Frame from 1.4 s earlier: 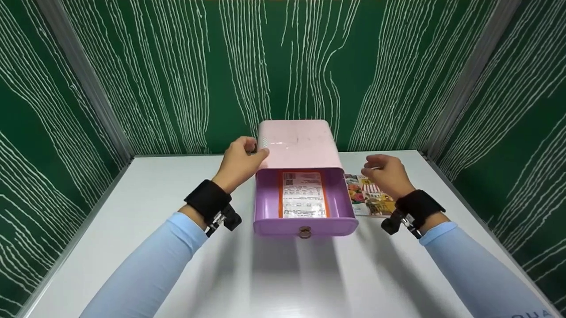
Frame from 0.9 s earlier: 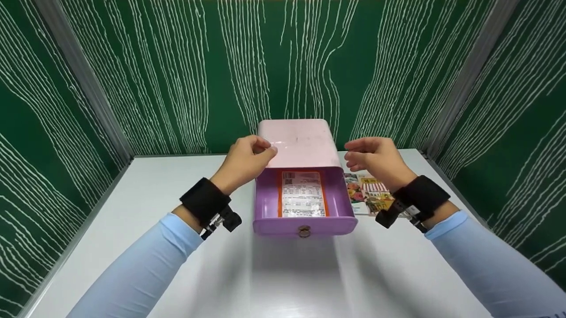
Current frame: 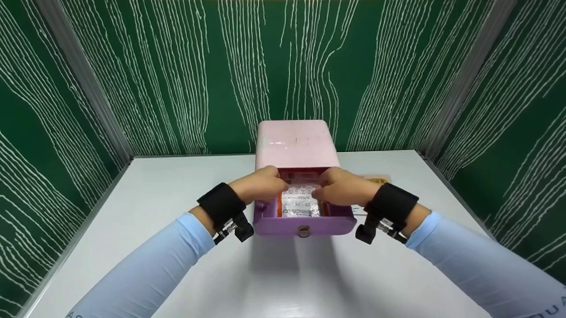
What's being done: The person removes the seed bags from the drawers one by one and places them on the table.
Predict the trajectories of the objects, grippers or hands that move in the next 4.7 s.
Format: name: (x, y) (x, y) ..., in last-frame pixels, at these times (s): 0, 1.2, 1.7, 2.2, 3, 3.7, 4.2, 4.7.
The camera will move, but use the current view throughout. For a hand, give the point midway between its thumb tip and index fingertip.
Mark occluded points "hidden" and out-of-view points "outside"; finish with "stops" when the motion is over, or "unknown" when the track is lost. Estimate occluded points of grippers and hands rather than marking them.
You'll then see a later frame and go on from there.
orange marigold seed packet: (301, 196) (300, 197) (300, 195) (301, 194) (309, 192) (313, 186) (309, 163) (297, 149)
left hand: (294, 188) (303, 188) (297, 184) (294, 181) (296, 186) (306, 176) (305, 165) (296, 150)
right hand: (330, 196) (324, 195) (323, 191) (324, 186) (331, 183) (331, 182) (338, 165) (326, 168)

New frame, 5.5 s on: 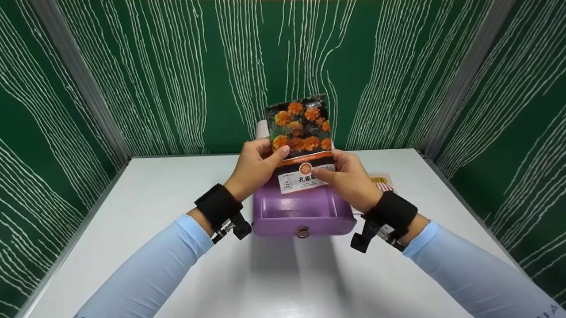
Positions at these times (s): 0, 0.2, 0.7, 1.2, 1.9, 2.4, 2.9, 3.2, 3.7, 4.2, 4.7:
orange marigold seed packet: (302, 144) (311, 138) (346, 125) (377, 129) (398, 157) (410, 172) (414, 183) (415, 184) (415, 189) (414, 194) (409, 193)
left hand: (299, 147) (291, 139) (272, 144) (274, 152) stops
right hand: (321, 163) (330, 157) (363, 142) (393, 144) (424, 164) (439, 177) (443, 189) (445, 192) (443, 198) (443, 206) (425, 187)

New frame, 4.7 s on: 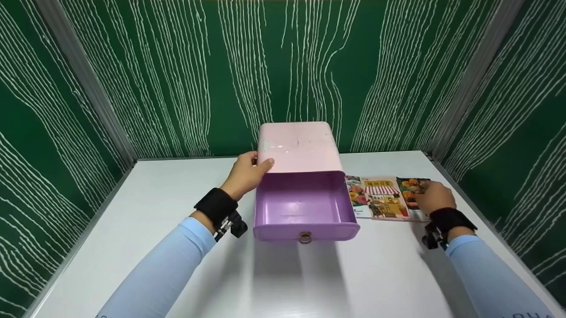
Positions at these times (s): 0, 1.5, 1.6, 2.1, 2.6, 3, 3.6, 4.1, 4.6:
purple drawer with ring pull: (305, 211) (305, 211) (305, 211) (305, 211) (305, 211) (305, 212) (305, 208) (302, 196) (302, 187)
right hand: (432, 190) (351, 186) (349, 192) (331, 233) (324, 247) (322, 246) (326, 241) (323, 218) (318, 199)

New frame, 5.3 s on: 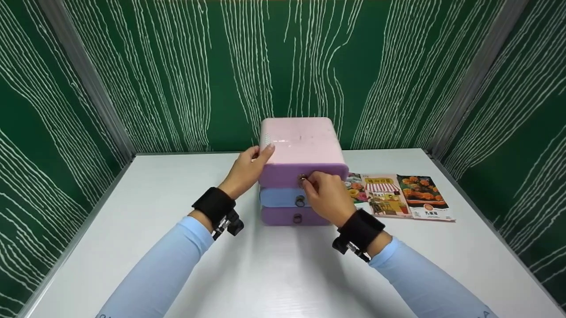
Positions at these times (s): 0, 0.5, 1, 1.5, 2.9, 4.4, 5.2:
blue drawer with ring pull: (292, 198) (292, 198) (297, 197) (297, 197) (306, 223) (306, 234) (306, 234)
right hand: (317, 185) (315, 198) (312, 207) (315, 211) (321, 258) (325, 225) (328, 203)

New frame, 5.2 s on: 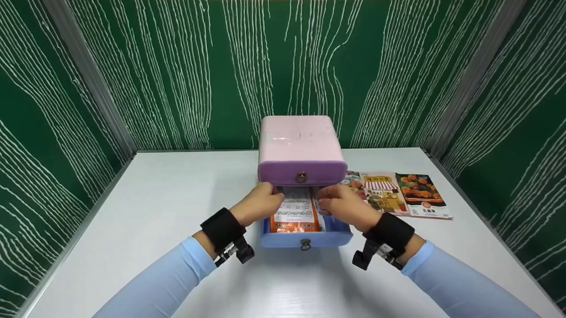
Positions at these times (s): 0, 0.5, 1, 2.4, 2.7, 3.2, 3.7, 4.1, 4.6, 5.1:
orange marigold seed packet: (294, 210) (297, 210) (299, 207) (315, 206) (312, 194) (307, 183) (306, 186) (320, 183) (351, 176) (377, 178)
left hand: (293, 196) (299, 201) (300, 197) (307, 199) (306, 196) (308, 189) (310, 189) (304, 179) (289, 159) (288, 155)
right hand: (327, 200) (321, 211) (324, 202) (337, 207) (340, 200) (333, 200) (326, 192) (339, 188) (368, 179) (395, 179)

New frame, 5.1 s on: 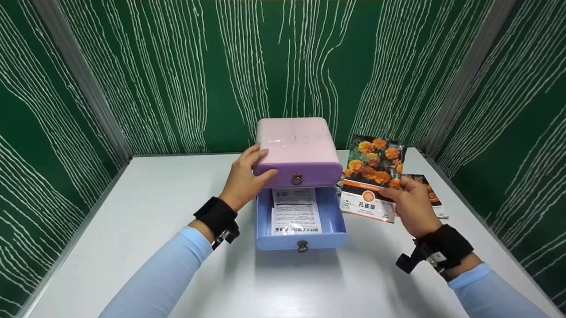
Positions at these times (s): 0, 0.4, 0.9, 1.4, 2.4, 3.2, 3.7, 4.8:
orange marigold seed packet: (372, 178) (371, 202) (360, 226) (355, 238) (358, 243) stops
left hand: (284, 158) (283, 159) (283, 160) (283, 160) (283, 160) (281, 156) (294, 172) (295, 211)
right hand: (390, 180) (389, 202) (375, 227) (374, 242) (382, 239) (371, 218) (357, 196) (323, 216)

